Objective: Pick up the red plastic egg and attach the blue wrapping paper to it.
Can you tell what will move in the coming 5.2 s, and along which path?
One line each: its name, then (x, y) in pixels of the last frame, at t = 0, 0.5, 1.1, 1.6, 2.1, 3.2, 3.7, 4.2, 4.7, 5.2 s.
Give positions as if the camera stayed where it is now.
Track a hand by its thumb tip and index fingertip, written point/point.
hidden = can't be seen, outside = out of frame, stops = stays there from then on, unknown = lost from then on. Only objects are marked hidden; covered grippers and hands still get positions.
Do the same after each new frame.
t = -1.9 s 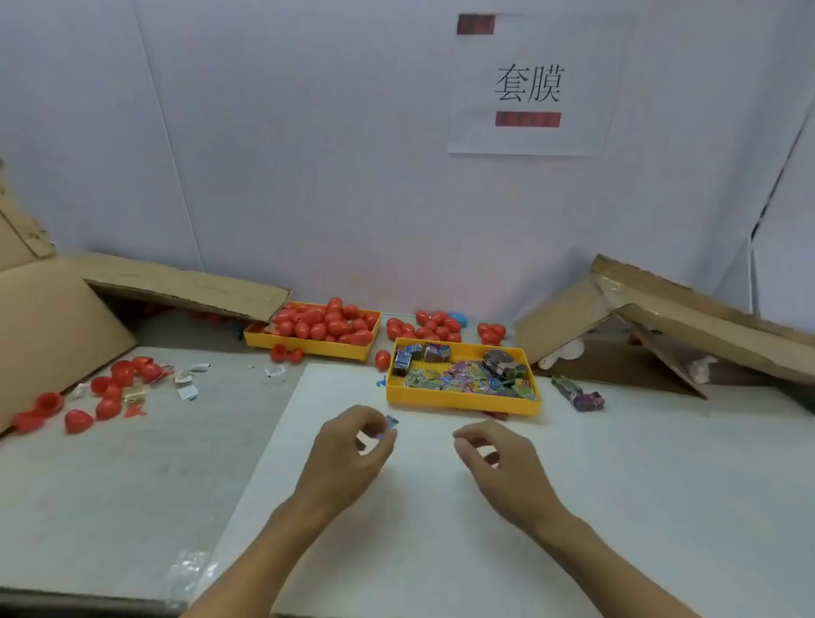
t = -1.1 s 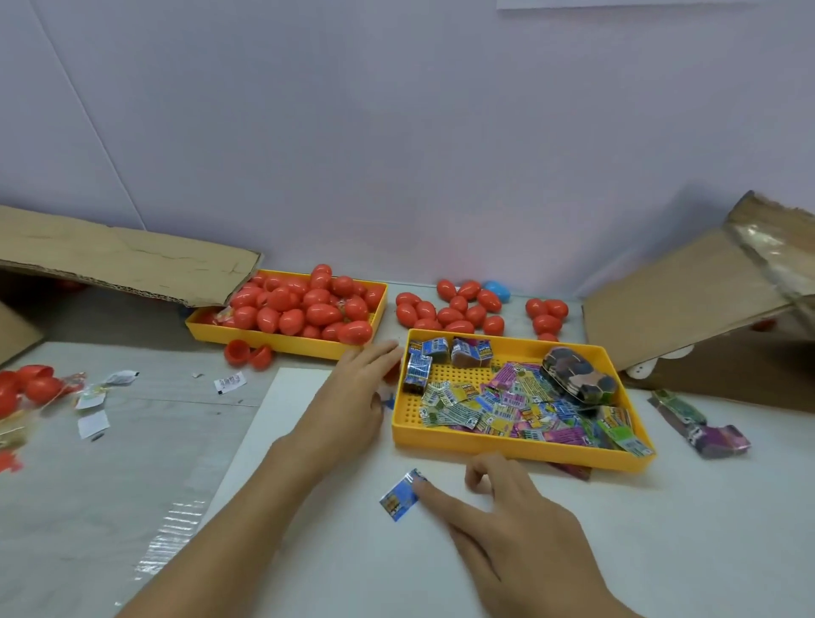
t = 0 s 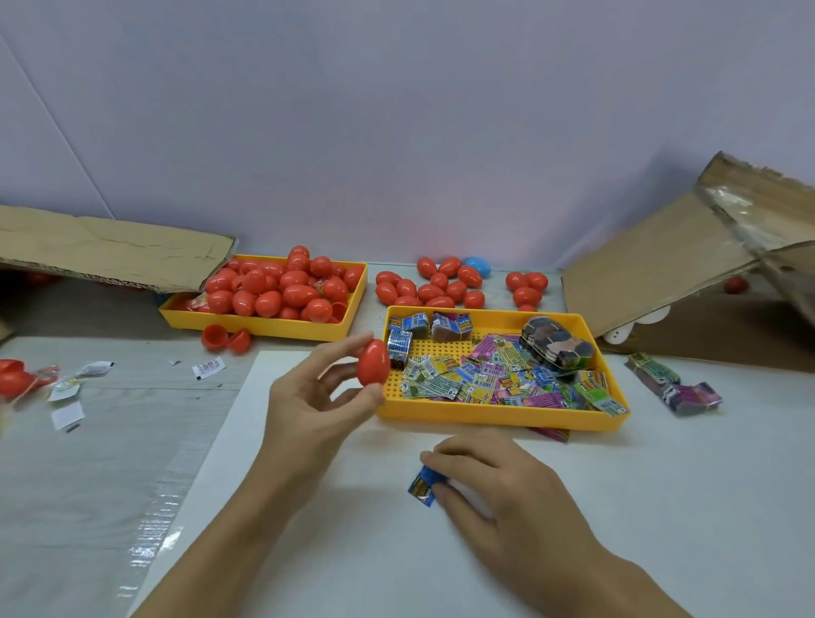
red plastic egg: (373, 363) (470, 445) (471, 446) (466, 448) (473, 449) (445, 429) (409, 406) (426, 429) (423, 431) (429, 434)
blue wrapper sleeve: (427, 483) (425, 486) (425, 486) (425, 486) (425, 486) (425, 486) (448, 489) (465, 467) (449, 465) (459, 471)
left hand: (388, 391)/(378, 336) (458, 473)/(451, 403) (469, 472)/(454, 423) (444, 437)/(457, 427) (438, 475)/(446, 405) (450, 457)/(438, 403) (406, 414)/(411, 382) (475, 467)/(467, 442) (457, 463)/(450, 464) (466, 472)/(456, 461)
right hand: (438, 487)/(421, 457) (498, 446)/(478, 431) (496, 437)/(480, 405) (470, 475)/(469, 429) (481, 459)/(476, 430) (477, 472)/(460, 427) (455, 492)/(449, 490) (481, 449)/(449, 461) (472, 458)/(459, 465) (471, 474)/(467, 465)

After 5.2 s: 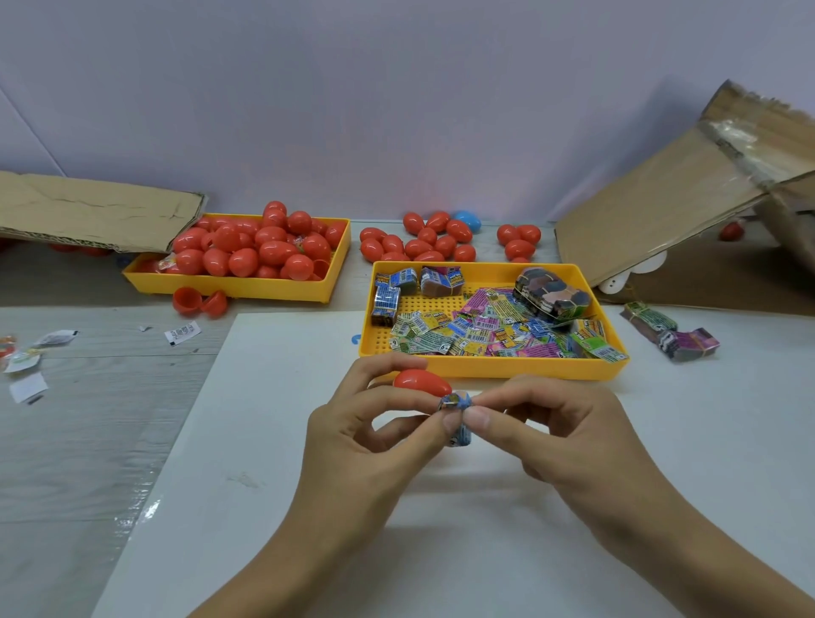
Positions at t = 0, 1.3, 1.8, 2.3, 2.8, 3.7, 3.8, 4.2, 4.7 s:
red plastic egg: (422, 385) (424, 385) (439, 406) (444, 408) (446, 411) (444, 401) (446, 402) (461, 410) (463, 409)
blue wrapper sleeve: (456, 418) (462, 423) (490, 394) (476, 402) (471, 404) (472, 405) (476, 405) (491, 424) (492, 419)
left hand: (463, 422)/(452, 412) (451, 413)/(455, 402) (463, 424)/(444, 365) (462, 431)/(459, 372) (469, 433)/(466, 374) (451, 420)/(451, 373) (454, 422)/(454, 369) (465, 425)/(453, 370) (465, 431)/(445, 376)
right hand: (468, 423)/(464, 414) (489, 429)/(476, 441) (502, 390)/(497, 392) (494, 407)/(485, 403) (493, 407)/(477, 401) (498, 384)/(463, 402) (480, 392)/(460, 405) (491, 405)/(458, 415) (499, 405)/(453, 401)

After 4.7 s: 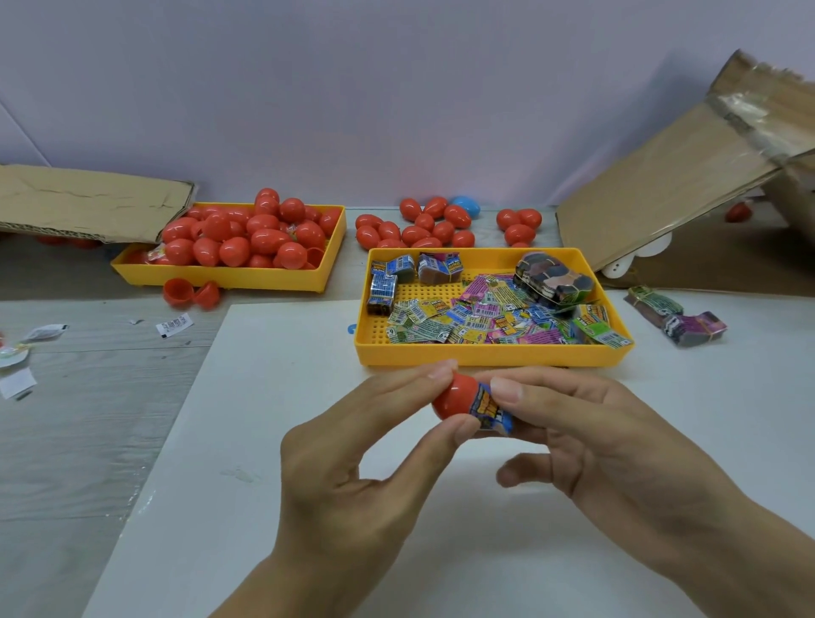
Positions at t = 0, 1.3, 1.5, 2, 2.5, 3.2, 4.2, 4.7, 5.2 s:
red plastic egg: (461, 399) (467, 402) (471, 403) (461, 392) (467, 403) (462, 398) (458, 389) outside outside
blue wrapper sleeve: (492, 409) (490, 416) (495, 423) (480, 408) (486, 416) (479, 396) (459, 388) outside hidden
left hand: (463, 421)/(441, 364) (468, 427)/(453, 352) (474, 433)/(459, 359) (462, 417)/(444, 339) (468, 417)/(457, 347) (467, 425)/(446, 357) (464, 421)/(438, 334) (415, 398)/(392, 330) (415, 392)/(398, 337)
right hand: (499, 393)/(451, 390) (497, 393)/(443, 403) (499, 396)/(444, 406) (490, 396)/(439, 390) (486, 400)/(437, 400) (482, 409)/(459, 375) (498, 390)/(474, 349) outside (653, 225)/(615, 264)

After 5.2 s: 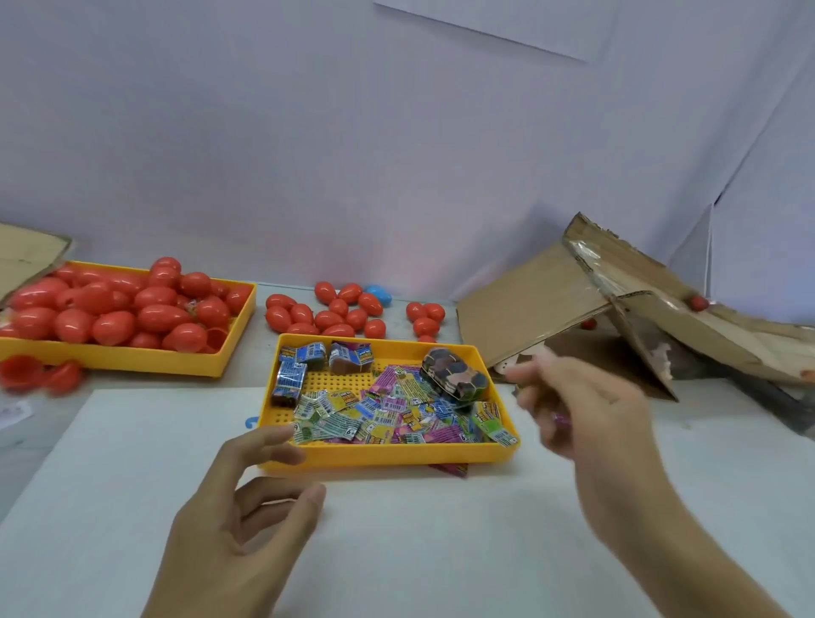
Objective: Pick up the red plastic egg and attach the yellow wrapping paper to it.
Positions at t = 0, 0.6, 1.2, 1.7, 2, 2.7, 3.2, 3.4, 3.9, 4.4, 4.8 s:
red plastic egg: (189, 338) (195, 334) (326, 463) (357, 491) (352, 496) (359, 488) (357, 491) (352, 502) (354, 490) (348, 482) (332, 475)
left hand: (317, 501)/(304, 444) (201, 324)/(203, 294) (303, 444)/(335, 447) (321, 481)/(333, 461) (335, 467)/(348, 490) (343, 479)/(352, 475) (338, 502)/(348, 468) (344, 492)/(351, 489) (343, 524)/(347, 469) (347, 503)/(342, 463) (332, 492)/(330, 461)
right hand: (531, 352)/(504, 380) (342, 487)/(341, 530) (364, 526)/(372, 444) (379, 495)/(363, 477) (361, 507)/(356, 468) (360, 523)/(353, 466) (364, 516)/(356, 464) (366, 528)/(351, 456) (373, 505)/(358, 468) (384, 472)/(398, 428) (364, 460)/(374, 419)

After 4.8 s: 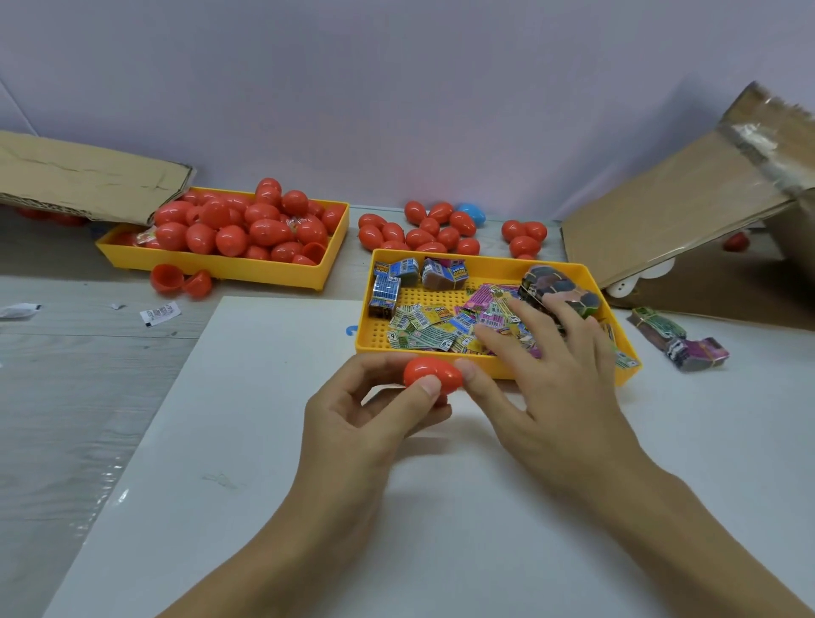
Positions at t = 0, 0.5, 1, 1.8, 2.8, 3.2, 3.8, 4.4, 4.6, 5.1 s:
red plastic egg: (433, 375) (421, 375) (443, 413) (413, 405) (425, 412) (436, 419) (441, 420) (435, 428) (432, 422) (441, 409)
yellow wrapper sleeve: hidden (494, 356) (490, 407) (477, 403) (491, 404) (495, 427) (493, 424) (492, 444) (485, 431) (490, 423)
left hand: (435, 386)/(430, 361) (429, 383)/(417, 374) (429, 398)/(475, 398) (467, 396)/(461, 416) (469, 401)/(473, 414) (491, 423)/(484, 423) (500, 436)/(490, 427) (488, 432)/(477, 448) (484, 432)/(472, 444) (470, 422)/(468, 381)
right hand: (464, 365)/(470, 333) (480, 357)/(490, 354) (500, 420)/(470, 370) (486, 437)/(486, 336) (492, 434)/(482, 413) (505, 417)/(495, 424) (494, 431)/(487, 421) (491, 422)/(480, 420) (485, 420)/(478, 407) (508, 412)/(485, 401)

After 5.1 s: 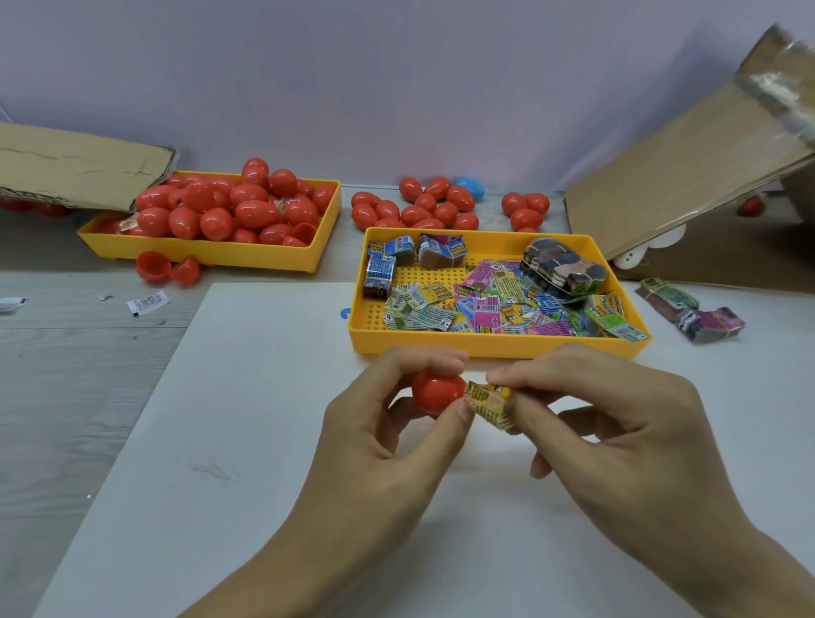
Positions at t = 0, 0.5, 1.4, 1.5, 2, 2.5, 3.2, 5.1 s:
red plastic egg: (438, 391) (451, 398) (455, 395) (456, 397) (456, 401) (462, 403) (459, 398) hidden
yellow wrapper sleeve: (490, 404) (494, 402) (496, 405) (496, 403) (507, 420) (509, 416) (501, 413) hidden
left hand: (469, 403)/(466, 360) (469, 403)/(490, 373) (455, 394)/(477, 341) (455, 395)/(481, 340) (449, 389)/(469, 336) (458, 399)/(485, 358) (485, 418)/(480, 351) unknown
right hand: (509, 392)/(485, 380) (509, 393)/(484, 384) (480, 415)/(490, 402) (478, 413)/(492, 401) (496, 421)/(501, 418) (495, 417)/(498, 412) (500, 416)/(491, 391) unknown

